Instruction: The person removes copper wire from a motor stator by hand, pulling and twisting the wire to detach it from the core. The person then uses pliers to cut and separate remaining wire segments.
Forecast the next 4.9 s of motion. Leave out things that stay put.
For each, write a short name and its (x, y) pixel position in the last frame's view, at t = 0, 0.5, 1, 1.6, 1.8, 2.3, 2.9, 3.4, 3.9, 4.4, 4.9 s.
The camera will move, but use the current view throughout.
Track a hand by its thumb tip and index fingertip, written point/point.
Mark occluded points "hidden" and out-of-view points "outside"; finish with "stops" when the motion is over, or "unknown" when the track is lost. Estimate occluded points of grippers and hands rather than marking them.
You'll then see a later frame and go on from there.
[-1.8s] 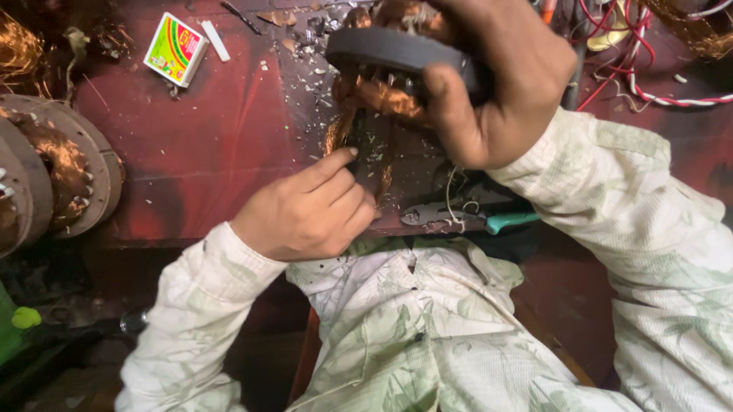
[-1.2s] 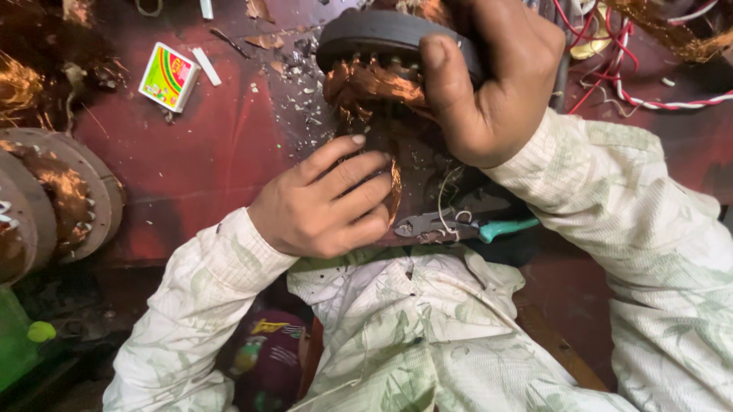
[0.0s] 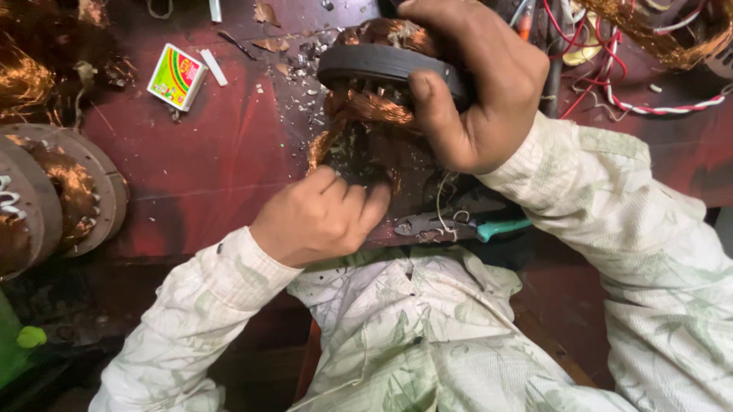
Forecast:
dark gray motor stator with copper windings: (389, 76) (386, 64) (339, 126) (342, 135) (347, 134) (339, 127) (342, 130) (348, 140) (349, 140) (358, 131) (348, 137)
left hand: (359, 211)/(373, 182) (349, 215)/(340, 168) (346, 95)/(372, 34) (370, 111)/(403, 39) (372, 95)/(398, 28) (356, 91)/(379, 44) (357, 112)/(373, 48) (363, 106)/(379, 59) (373, 101)/(385, 54) (369, 98)/(384, 61) (366, 98)/(385, 63)
right hand: (439, 70)/(428, 21) (414, 64)/(422, 3) (457, 34)/(439, 11) (384, 143)/(411, 92) (385, 121)/(408, 81) (396, 110)/(412, 85) (395, 116)/(404, 79) (395, 117)/(406, 90) (407, 156)/(404, 126) (414, 121)/(417, 102) (388, 144)/(377, 96)

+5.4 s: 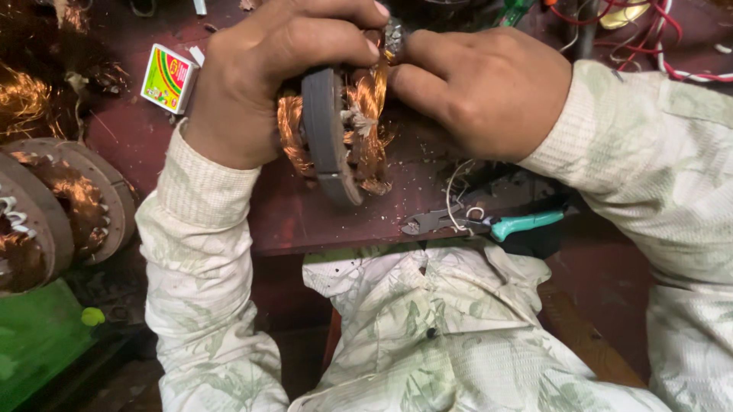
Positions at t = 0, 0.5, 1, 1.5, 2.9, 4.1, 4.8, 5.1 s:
dark gray motor stator with copper windings: (332, 129) (324, 108) (329, 103) (337, 102) (341, 91) (350, 90) (351, 91) (349, 101)
left hand: (349, 85)/(355, 56) (329, 71)/(301, 16) (334, 122)/(319, 86) (346, 128)/(341, 80) (353, 114)/(331, 52) (361, 129)/(351, 46) (351, 123)/(334, 39) (346, 112)/(336, 66)
right hand: (425, 106)/(395, 75) (411, 121)/(393, 78) (410, 98)/(384, 65) (396, 129)/(390, 74) (409, 107)/(396, 57) (401, 114)/(372, 62) (406, 110)/(383, 66) (425, 107)/(401, 61)

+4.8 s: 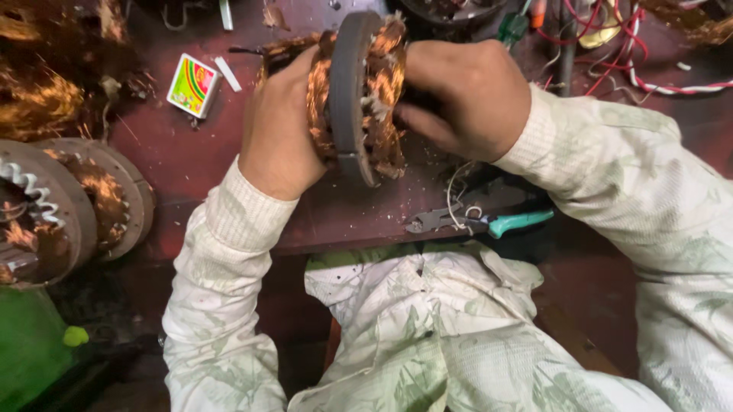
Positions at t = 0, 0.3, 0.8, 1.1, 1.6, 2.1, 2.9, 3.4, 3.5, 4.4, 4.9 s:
dark gray motor stator with copper windings: (355, 100) (353, 109) (364, 101) (362, 101) (360, 99) (376, 105) (397, 115) (345, 143) (338, 149) (348, 124) (341, 129)
left hand: (353, 128)/(343, 55) (350, 120)/(342, 79) (347, 123)/(350, 54) (355, 130)/(348, 61) (360, 135)/(350, 91) (312, 131)/(306, 128) (295, 153)/(288, 104) (371, 121)/(371, 62) (365, 125)/(364, 68) (367, 106)/(368, 45) (362, 116)/(365, 45)
right hand: (402, 117)/(383, 78) (419, 117)/(399, 76) (398, 126)/(378, 80) (397, 122)/(373, 80) (405, 117)/(391, 80) (424, 105)/(411, 85) (426, 142)/(423, 88) (411, 168)/(384, 134) (417, 174)/(387, 142) (405, 104)/(409, 60) (395, 108)/(403, 63)

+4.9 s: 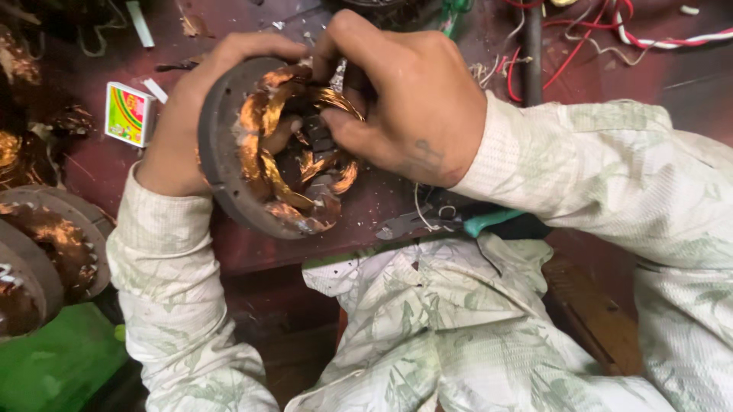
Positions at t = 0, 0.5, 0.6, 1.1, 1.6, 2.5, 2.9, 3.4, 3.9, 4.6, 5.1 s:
dark gray motor stator with copper windings: (277, 148) (283, 131) (285, 126) (309, 135) (317, 129) (326, 117) (334, 100) (330, 99) (330, 111) (336, 110) (341, 111)
left hand: (304, 127)/(290, 50) (309, 112)/(283, 45) (307, 115)/(284, 45) (312, 117)/(275, 58) (308, 115)/(271, 61) (298, 98)/(268, 53) (287, 97)/(266, 37) (289, 94)/(261, 20) (323, 102)/(284, 43) (322, 97)/(291, 46) (305, 91)/(283, 43)
right hand: (333, 117)/(328, 68) (337, 115)/(325, 83) (335, 113)/(318, 76) (349, 120)/(324, 76) (353, 120)/(340, 87) (358, 107)/(331, 79) (367, 97)/(355, 72) (360, 98)/(342, 77) (359, 105)/(342, 79) (354, 110)/(339, 84) (370, 110)/(366, 80)

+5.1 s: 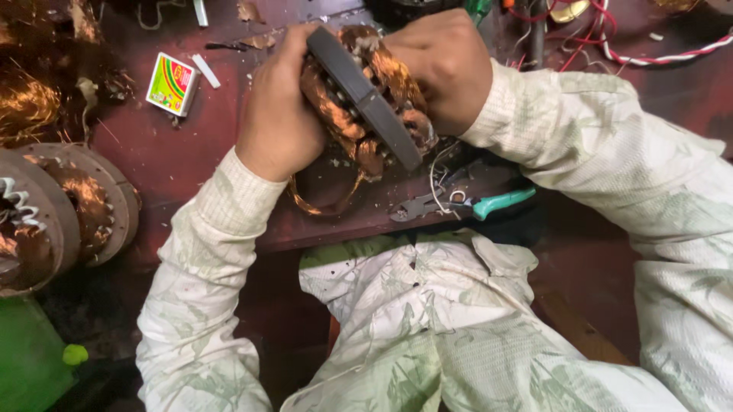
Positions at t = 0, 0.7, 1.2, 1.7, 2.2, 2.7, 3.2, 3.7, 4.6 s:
dark gray motor stator with copper windings: (366, 100) (365, 96) (375, 66) (383, 79) (345, 120) (314, 133) (314, 130) (314, 125) (325, 117)
left hand: (333, 81)/(323, 34) (334, 85)/(329, 35) (345, 101)/(303, 7) (344, 105)/(295, 15) (332, 104)/(312, 38) (324, 94)/(324, 53) (328, 89)/(309, 31) (320, 87)/(314, 48) (331, 84)/(264, 16)
right hand: (392, 101)/(393, 71) (381, 118)/(376, 73) (390, 67)/(394, 44) (393, 75)/(395, 51) (376, 133)/(370, 91) (390, 88)/(370, 70) (381, 121)/(340, 100) (391, 134)/(352, 122) (374, 117)/(375, 83)

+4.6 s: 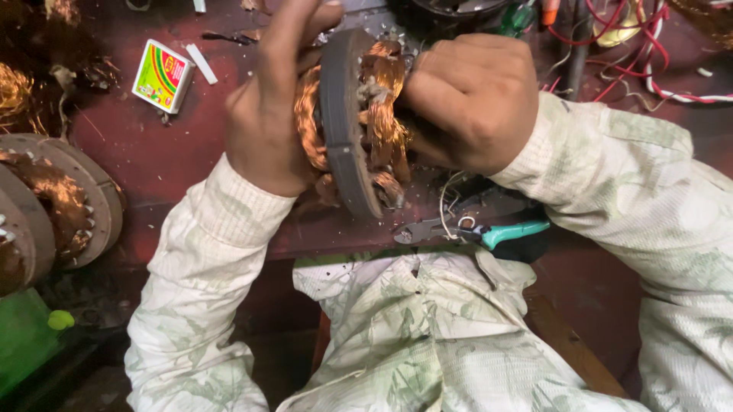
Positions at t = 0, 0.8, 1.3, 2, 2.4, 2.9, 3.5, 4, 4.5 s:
dark gray motor stator with copper windings: (352, 124) (370, 99) (372, 106) (396, 107) (388, 110) (391, 97) (380, 91) (394, 87) (384, 92)
left hand: (361, 85)/(301, 6) (343, 85)/(329, 58) (358, 83)/(350, 42) (356, 103)/(346, 77) (375, 96)/(368, 54) (348, 108)/(355, 58) (370, 77)/(370, 41) (367, 73)/(366, 55) (366, 77)/(366, 39)
right hand: (403, 126)/(411, 91) (415, 107)/(418, 69) (416, 124)/(406, 95) (431, 108)/(434, 67) (423, 108)/(431, 82) (416, 109)/(439, 71) (414, 97)/(421, 60) (446, 73)/(463, 48) (418, 99)/(412, 57)

